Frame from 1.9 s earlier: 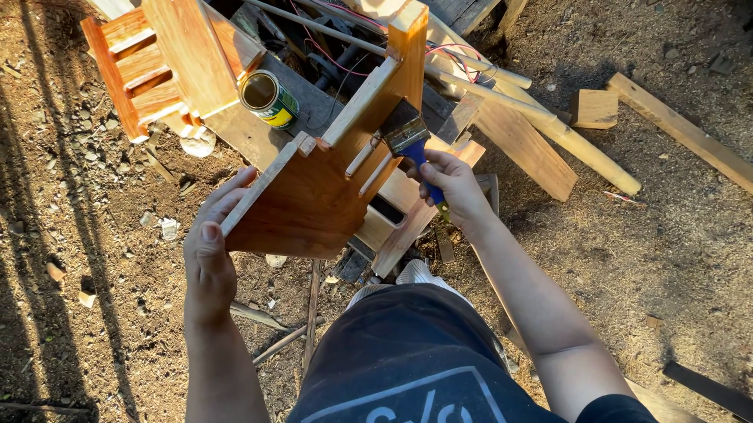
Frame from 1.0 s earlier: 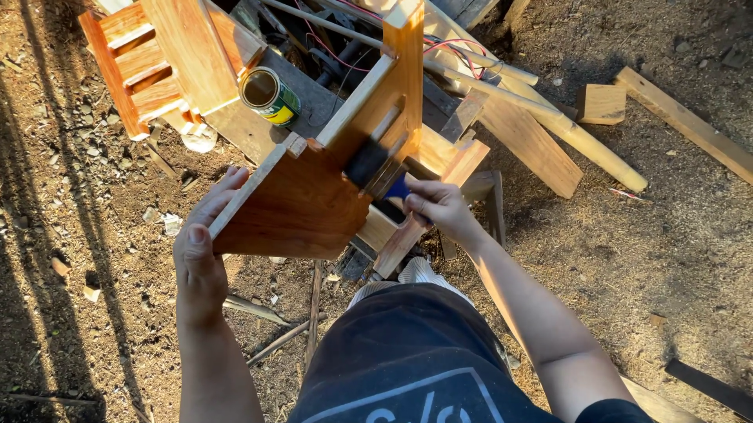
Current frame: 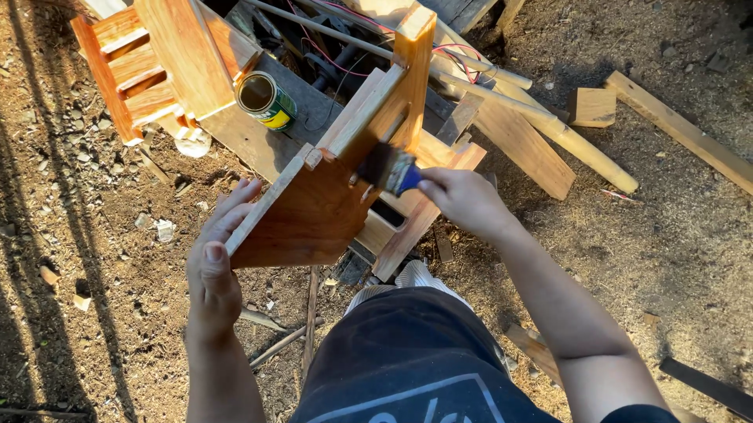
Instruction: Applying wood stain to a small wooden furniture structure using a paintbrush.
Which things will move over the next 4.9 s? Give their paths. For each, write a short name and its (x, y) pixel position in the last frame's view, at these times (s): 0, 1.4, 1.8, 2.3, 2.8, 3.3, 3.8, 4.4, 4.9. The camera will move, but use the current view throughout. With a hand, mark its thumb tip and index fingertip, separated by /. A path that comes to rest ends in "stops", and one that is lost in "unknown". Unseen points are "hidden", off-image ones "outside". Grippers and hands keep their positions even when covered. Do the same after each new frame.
blue-handled paintbrush: (404, 175) (395, 196) (405, 173) (394, 198) (398, 203) (397, 186) (403, 183) (395, 192) (402, 179)
left hand: (211, 245)/(260, 203) (201, 239)/(260, 204) (206, 244)/(262, 206) (201, 239)/(254, 201) (183, 246)/(240, 208) (180, 248)/(237, 212) (181, 248)/(237, 216) stops
right hand: (421, 185)/(419, 176) (409, 202)/(416, 202) (421, 180)/(432, 190) (405, 208)/(405, 199) (408, 218)/(404, 217) (399, 195)/(395, 192) (404, 194)/(401, 190) (393, 200)/(393, 202) (400, 190)/(401, 185)

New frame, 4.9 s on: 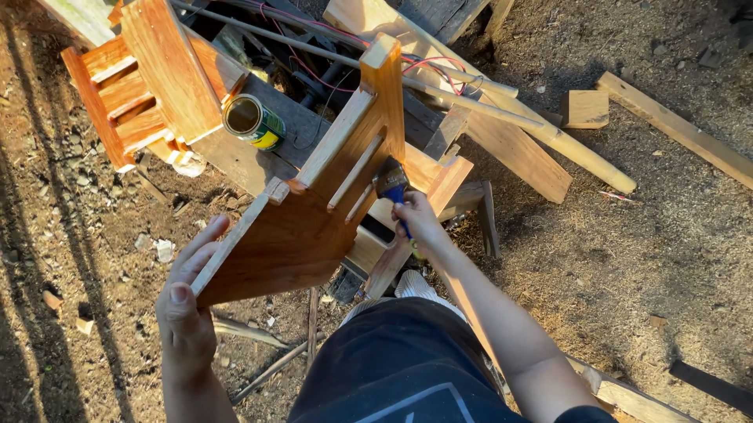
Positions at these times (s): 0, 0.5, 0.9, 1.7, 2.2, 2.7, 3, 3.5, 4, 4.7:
blue-handled paintbrush: (395, 194) (399, 206) (401, 209) (415, 205) (390, 214) (399, 215) (387, 229) (399, 191) (387, 206) (387, 207)
left hand: (173, 285)/(230, 246) (163, 283)/(225, 245) (165, 283)/(225, 244) (171, 282)/(231, 243) (177, 281)/(234, 241) (174, 287)/(233, 246) (163, 287)/(225, 246) (155, 293)/(218, 253) (152, 292)/(215, 253) (140, 300)/(223, 249)
right hand: (394, 205)/(395, 199) (398, 222)/(401, 217) (402, 221)/(403, 217) (428, 223)/(422, 204) (414, 225)/(399, 208) (411, 230)/(409, 211) (393, 243)/(391, 225) (403, 207)/(404, 188) (399, 213)/(395, 207) (407, 209)/(406, 202)

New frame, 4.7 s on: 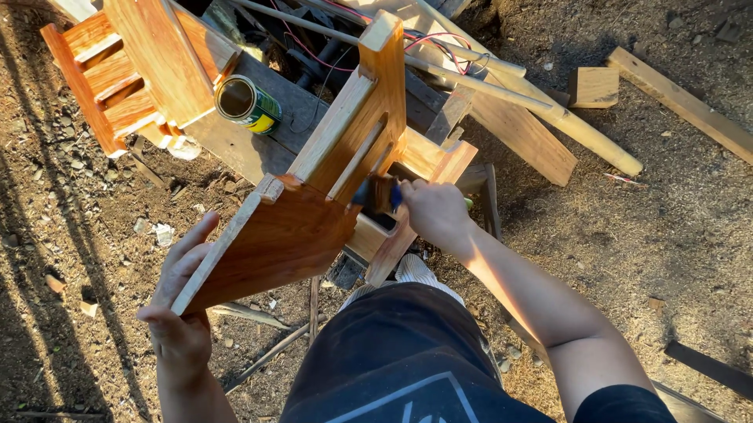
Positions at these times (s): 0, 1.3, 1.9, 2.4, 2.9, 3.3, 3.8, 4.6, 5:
blue-handled paintbrush: (392, 195) (443, 178) (457, 205) (417, 210) (440, 229) (450, 242) (434, 235) (377, 221) (397, 259)
stained slatted wooden panel: (312, 192) (325, 198) (308, 186) (296, 182) (312, 151) (327, 120) (315, 115) (315, 118) (319, 112)
left hand: (137, 310)/(223, 249) (176, 321)/(234, 253) (119, 286)/(184, 235) (104, 262)/(156, 212) (127, 124)/(121, 65) (147, 22)/outside outside outside outside
right hand: (413, 197)/(412, 190) (452, 189)/(456, 189) (461, 222)/(465, 217) (414, 216)/(407, 215) (442, 232)/(430, 236) (450, 243)/(436, 251) (431, 241)/(419, 240) (414, 236)/(412, 214) (427, 268)/(426, 252)

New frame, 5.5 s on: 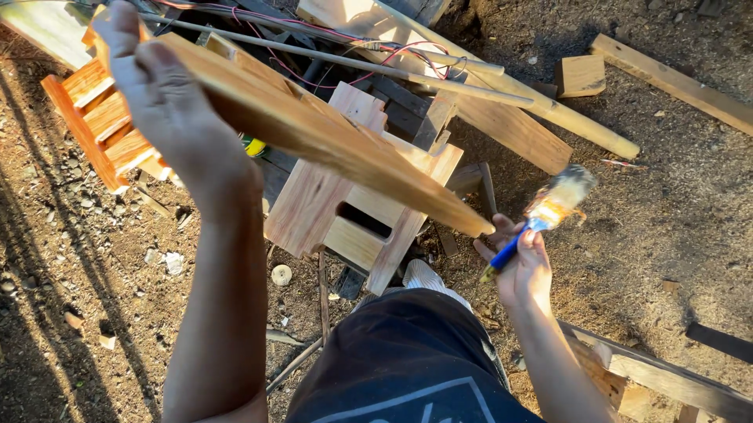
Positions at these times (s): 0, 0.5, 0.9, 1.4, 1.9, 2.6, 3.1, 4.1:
blue-handled paintbrush: (535, 226) (569, 146) (504, 129) (405, 149) (415, 117) (412, 122) (405, 131) (363, 235)
stained slatted wooden panel: (312, 129) (330, 129) (300, 161) (290, 169) (284, 170) (281, 177) (275, 181) (273, 182)
left hand: (151, 57)/(143, 22) (237, 85)/(140, 62) (162, 169)/(94, 173) (139, 219)/(106, 233) (151, 236)/(134, 247) (159, 234)/(99, 253) (153, 241)/(95, 258) (154, 233)/(150, 226)
right hand: (529, 229)/(520, 230) (559, 153)/(550, 152) (504, 138)/(493, 140) (422, 155)/(423, 157) (433, 122)/(431, 113) (416, 128)/(426, 129) (419, 133)/(430, 136) (371, 247)/(376, 236)

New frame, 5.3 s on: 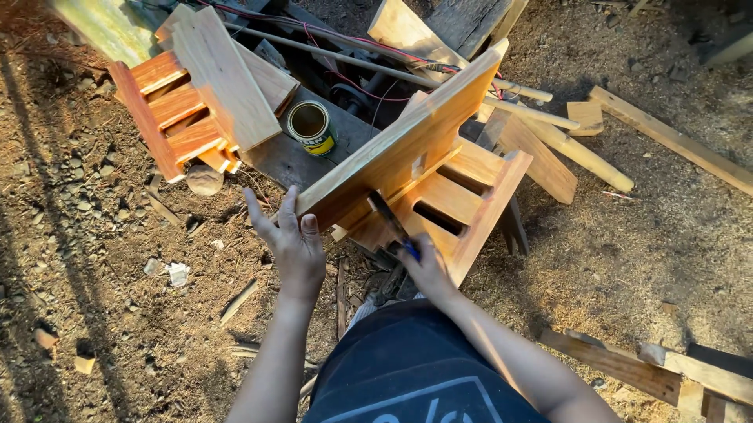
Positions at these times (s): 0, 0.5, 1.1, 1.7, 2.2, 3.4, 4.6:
blue-handled paintbrush: (398, 230) (571, 144) (624, 102) (620, 168) (577, 193) (558, 275) (348, 142)
stained slatted wooden panel: (398, 159) (435, 151) (469, 179) (484, 223) (463, 233) (476, 246) (281, 199)
left hand: (313, 215)/(296, 189) (347, 221)/(345, 199) (401, 266)/(363, 243) (443, 315)/(388, 295) (423, 300)/(433, 303) (372, 244)/(371, 271) (205, 291)/(244, 288)
right hand: (400, 249)/(409, 242) (545, 142)/(536, 144) (611, 96)/(600, 88) (607, 163)/(605, 158) (570, 188)/(562, 188) (547, 268)/(542, 267) (337, 140)/(339, 141)

